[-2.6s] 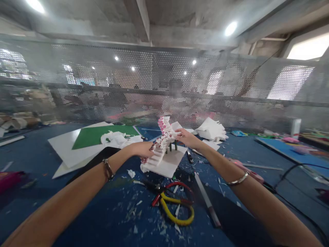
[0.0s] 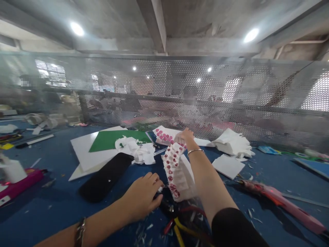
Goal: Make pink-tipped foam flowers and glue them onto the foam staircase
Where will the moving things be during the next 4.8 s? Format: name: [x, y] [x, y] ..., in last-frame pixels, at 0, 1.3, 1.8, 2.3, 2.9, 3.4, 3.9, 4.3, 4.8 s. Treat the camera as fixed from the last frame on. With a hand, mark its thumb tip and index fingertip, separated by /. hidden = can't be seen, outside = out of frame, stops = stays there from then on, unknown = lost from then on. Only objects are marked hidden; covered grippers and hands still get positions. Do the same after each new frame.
crumpled thin white strip: hidden [156, 190] [156, 190] [156, 190] [159, 205] outside outside [196, 230] [197, 210]
left hand: [159, 196]/[162, 191] [156, 186]/[159, 176] [150, 186]/[157, 175] [149, 191]/[161, 178] [162, 202]/[168, 170] outside/[201, 229] outside/[193, 245] [183, 233]/[176, 238] [174, 206]/[167, 205]

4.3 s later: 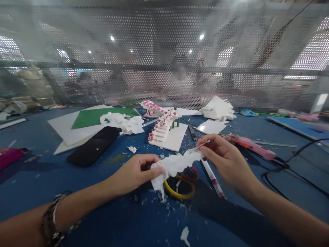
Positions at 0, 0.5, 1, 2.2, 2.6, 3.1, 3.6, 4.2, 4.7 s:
crumpled thin white strip: [175, 165] [177, 153] [173, 151] [171, 177] [173, 174] [173, 171] [171, 171] [170, 175] [169, 178]
left hand: [165, 170]/[159, 176] [156, 153]/[151, 155] [149, 143]/[148, 152] [168, 178]/[171, 168] [172, 184]/[173, 178] [171, 182]/[175, 187] [171, 184]/[172, 191] [172, 184]/[173, 185] [171, 173]/[169, 167]
right hand: [199, 148]/[198, 147] [202, 143]/[203, 141] [197, 146]/[199, 151] [178, 183]/[170, 180] [179, 184]/[171, 181] [176, 183]/[180, 189] [179, 183]/[173, 185] [175, 186]/[175, 192] [174, 188]/[176, 193]

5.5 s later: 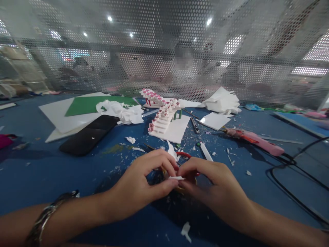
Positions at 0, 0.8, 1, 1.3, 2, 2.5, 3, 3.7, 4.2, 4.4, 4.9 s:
crumpled thin white strip: [174, 169] [174, 171] [174, 173] [175, 178] [182, 181] [184, 180] [186, 186] [182, 181] [179, 180] [179, 182] [180, 183]
left hand: [177, 179]/[173, 184] [175, 168]/[175, 170] [176, 167]/[175, 171] [176, 165]/[172, 172] [178, 172]/[176, 176] [178, 176]/[178, 180] [178, 179]/[175, 184] [177, 174]/[175, 175] [176, 172]/[174, 174] [177, 175]/[175, 176] [176, 179]/[178, 181]
right hand: [178, 182]/[180, 185] [179, 179]/[175, 167] [174, 183]/[173, 177] [175, 178]/[174, 179] [179, 175]/[177, 176] [177, 178]/[181, 183] [178, 177]/[182, 181] [184, 169]/[179, 168] [179, 182]/[177, 178] [181, 178]/[179, 181] [181, 176]/[184, 183]

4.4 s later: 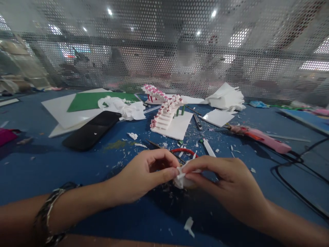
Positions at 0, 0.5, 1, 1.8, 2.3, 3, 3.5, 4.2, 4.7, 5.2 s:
crumpled thin white strip: [182, 178] [184, 179] [183, 179] [179, 181] [184, 183] [182, 171] [185, 179] [183, 181] [186, 183] [186, 183]
left hand: [181, 171]/[178, 173] [180, 175]/[181, 178] [181, 170]/[181, 178] [181, 169]/[177, 176] [183, 178]/[180, 177] [181, 169]/[176, 170] [183, 173]/[176, 174] [184, 178]/[178, 180] [182, 174]/[177, 177] [180, 172]/[183, 175]
right hand: [185, 174]/[183, 177] [185, 173]/[188, 180] [185, 175]/[186, 180] [185, 176]/[188, 182] [188, 178]/[190, 182] [186, 183]/[180, 181] [190, 178]/[184, 179] [188, 181]/[188, 187] [187, 176]/[192, 183] [185, 170]/[187, 177]

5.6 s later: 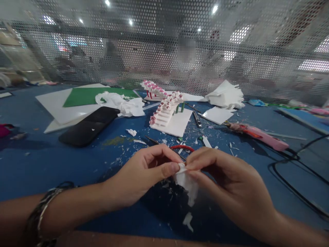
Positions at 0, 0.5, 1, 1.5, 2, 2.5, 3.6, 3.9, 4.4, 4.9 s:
left hand: [183, 166]/[180, 170] [184, 170]/[177, 168] [185, 173]/[187, 169] [181, 172]/[185, 174] [182, 170]/[190, 167] [184, 170]/[183, 168] [181, 174]/[186, 178] [182, 175]/[182, 164] [182, 170]/[180, 166] [183, 180]/[189, 178]
right hand: [189, 172]/[190, 178] [186, 171]/[188, 176] [187, 169]/[188, 174] [190, 167]/[188, 170] [190, 170]/[193, 176] [188, 179]/[186, 168] [184, 173]/[191, 178] [184, 180]/[191, 174] [188, 173]/[189, 180] [191, 175]/[191, 180]

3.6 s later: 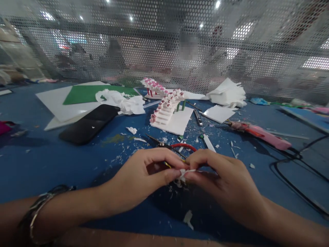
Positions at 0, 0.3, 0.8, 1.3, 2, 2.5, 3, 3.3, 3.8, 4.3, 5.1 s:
left hand: [182, 173]/[187, 176] [183, 173]/[183, 162] [183, 168]/[181, 164] [184, 179]/[190, 177] [183, 168]/[185, 168] [184, 179]/[186, 173] [180, 170]/[188, 173] [183, 166]/[185, 160] [182, 169]/[179, 168] [183, 172]/[182, 172] [182, 171]/[190, 171]
right hand: [185, 172]/[192, 177] [185, 179]/[192, 172] [189, 171]/[190, 178] [192, 174]/[192, 179] [188, 170]/[193, 176] [185, 171]/[191, 177] [187, 171]/[189, 177] [189, 168]/[191, 171] [185, 177]/[181, 175] [188, 177]/[187, 179] [188, 171]/[192, 178]

